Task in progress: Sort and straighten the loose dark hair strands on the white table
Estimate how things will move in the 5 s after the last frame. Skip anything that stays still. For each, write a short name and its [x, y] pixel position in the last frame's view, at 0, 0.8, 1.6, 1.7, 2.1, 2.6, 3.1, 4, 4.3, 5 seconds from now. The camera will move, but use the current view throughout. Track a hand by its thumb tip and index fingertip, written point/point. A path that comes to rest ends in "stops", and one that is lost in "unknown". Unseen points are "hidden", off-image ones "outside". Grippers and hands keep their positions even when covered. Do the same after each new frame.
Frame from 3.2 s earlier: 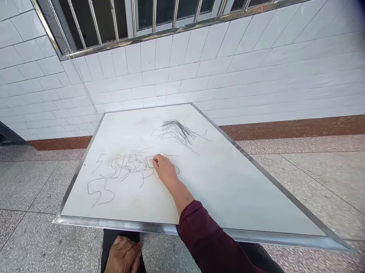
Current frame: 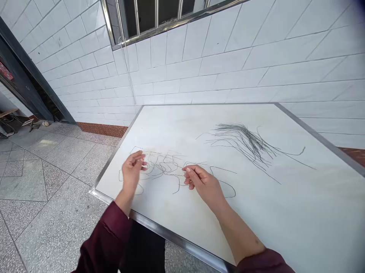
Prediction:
single thin dark strand: [145, 159] [118, 158] [120, 161] [120, 161] [120, 161] [120, 161] [120, 161] [120, 161] [120, 161] hidden
single thin dark strand: hidden hidden hidden hidden hidden hidden hidden hidden [189, 160] [178, 184]
left hand: [143, 158]/[141, 152] [116, 156]/[116, 153] [142, 176]/[145, 165] [140, 181]/[144, 170] [157, 209]/[158, 185] [157, 201]/[157, 179] [155, 200]/[154, 180] [154, 199]/[154, 179] [153, 198]/[154, 179] [142, 193]/[147, 184]
right hand: [185, 167]/[183, 173] [184, 170]/[182, 174] [197, 172]/[192, 172] [202, 169]/[197, 170] [198, 171]/[189, 170] [180, 172]/[176, 163] [194, 159]/[188, 158] [191, 156]/[189, 157] [194, 156]/[190, 159] [187, 184]/[179, 183]

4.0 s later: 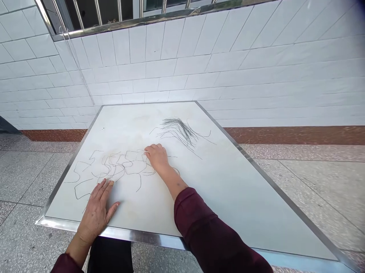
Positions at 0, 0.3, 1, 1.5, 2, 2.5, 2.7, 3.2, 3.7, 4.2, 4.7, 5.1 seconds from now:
single thin dark strand: hidden [145, 155] [135, 181] [130, 226] [131, 266] [133, 262] [135, 260] [134, 256] [136, 234] [136, 181] [134, 184] hidden
left hand: [117, 202]/[114, 183] [116, 201]/[114, 182] [99, 203]/[104, 191] outside/[115, 241] outside/[113, 261] outside/[119, 254] outside/[123, 254] outside/[121, 248] [123, 267]/[119, 225] [84, 204]/[63, 192] [101, 194]/[79, 175] [108, 178]/[92, 161]
right hand: [146, 151]/[145, 152] [148, 150]/[145, 154] [138, 181]/[133, 182] [142, 245]/[130, 237] outside outside outside outside [137, 240]/[131, 233] [137, 175]/[134, 175] [146, 176]/[162, 161] [130, 166]/[143, 153]

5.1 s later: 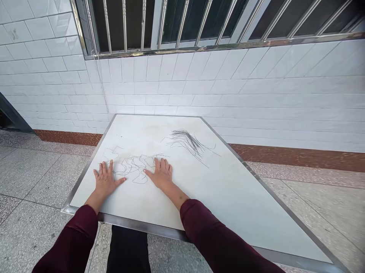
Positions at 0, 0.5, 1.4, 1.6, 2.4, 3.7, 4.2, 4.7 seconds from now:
loose tangle of bent dark strands: [134, 165] [133, 149] [131, 143] stops
single long dark strand: hidden hidden hidden [182, 146] [175, 155] [194, 259] [195, 265] [194, 261]
left hand: [125, 178]/[111, 161] [133, 157]/[119, 146] [137, 156]/[138, 154] [137, 157]/[138, 155] [133, 154]/[135, 149] [190, 257]/[160, 209] [193, 263]/[154, 208] [186, 257]/[150, 205]
right hand: [145, 169]/[157, 159] [138, 151]/[148, 145] [191, 148]/[188, 147] [187, 147]/[184, 147] [183, 154]/[179, 155] [205, 262]/[191, 264] [206, 268]/[194, 272] outside/[197, 258]

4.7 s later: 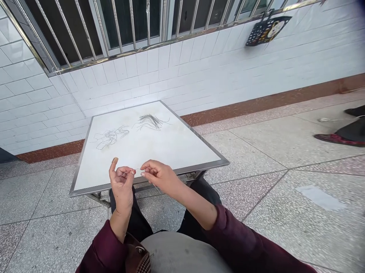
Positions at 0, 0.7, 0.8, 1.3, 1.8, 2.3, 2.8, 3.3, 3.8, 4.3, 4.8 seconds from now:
single long dark strand: [138, 171] [140, 174] [140, 173] [143, 172] [141, 172] [138, 172] [141, 176] [144, 179] [143, 179] [140, 181] [139, 184]
left hand: [133, 170]/[116, 158] [138, 174]/[127, 161] [138, 174]/[126, 161] [139, 171]/[129, 160] [137, 171]/[126, 160] [129, 172]/[125, 162] [137, 178]/[137, 164] [138, 179]/[139, 164] [143, 181]/[139, 165] [139, 182]/[141, 168] [139, 180]/[137, 167]
right hand: [142, 174]/[141, 171] [144, 174]/[143, 177] [145, 174]/[142, 177] [146, 173]/[143, 175] [144, 173]/[145, 176] [149, 172]/[147, 175] [146, 178]/[144, 178] [149, 179]/[148, 180] [147, 180]/[147, 181] [145, 181]/[144, 185] [143, 189]/[142, 189]

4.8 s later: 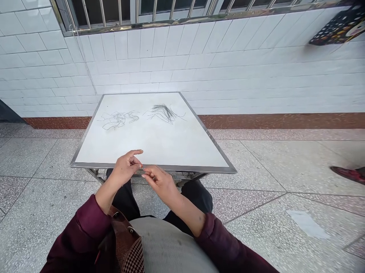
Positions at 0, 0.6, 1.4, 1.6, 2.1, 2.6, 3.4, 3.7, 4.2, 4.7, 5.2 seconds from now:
single long dark strand: [142, 168] [141, 170] [139, 177] [138, 174] [136, 157] [130, 159] [147, 178] [150, 177] [151, 180] [150, 174] [153, 185]
left hand: [143, 165]/[144, 152] [136, 161]/[140, 151] [138, 164]/[140, 155] [137, 158]/[138, 150] [140, 169]/[140, 163] [138, 164]/[138, 160] [149, 173]/[149, 169] [152, 174]/[152, 170] [148, 171]/[147, 165] [150, 175]/[151, 173] [156, 185]/[157, 188]
right hand: [146, 174]/[144, 174] [145, 180]/[143, 177] [145, 186]/[144, 187] [145, 185]/[144, 186] [142, 176]/[142, 175] [140, 183]/[135, 182] [149, 189]/[149, 189] [151, 188]/[152, 189] [156, 178]/[156, 179] [155, 173]/[152, 169] [151, 175]/[149, 174]

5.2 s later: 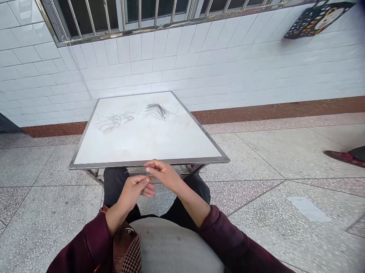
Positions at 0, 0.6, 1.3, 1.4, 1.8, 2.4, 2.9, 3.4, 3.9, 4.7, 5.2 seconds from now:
single long dark strand: [149, 177] [153, 177] [152, 176] [152, 177] [146, 170] [143, 170] [142, 169] [139, 170] [134, 167] [111, 154] [112, 155]
left hand: [151, 177]/[153, 180] [156, 183]/[157, 184] [157, 186]/[153, 180] [157, 185]/[153, 180] [145, 174]/[140, 164] [138, 172]/[143, 160] [137, 172]/[141, 159] [131, 171]/[136, 159] [126, 165]/[126, 155] [106, 166]/[109, 159] [113, 158]/[106, 149]
right hand: [146, 168]/[145, 168] [150, 168]/[148, 165] [152, 169]/[150, 170] [153, 168]/[150, 170] [154, 168]/[150, 167] [150, 173]/[147, 176] [150, 173]/[148, 178] [150, 172]/[147, 173] [140, 169]/[140, 172] [112, 147]/[114, 149] [121, 157]/[119, 157]

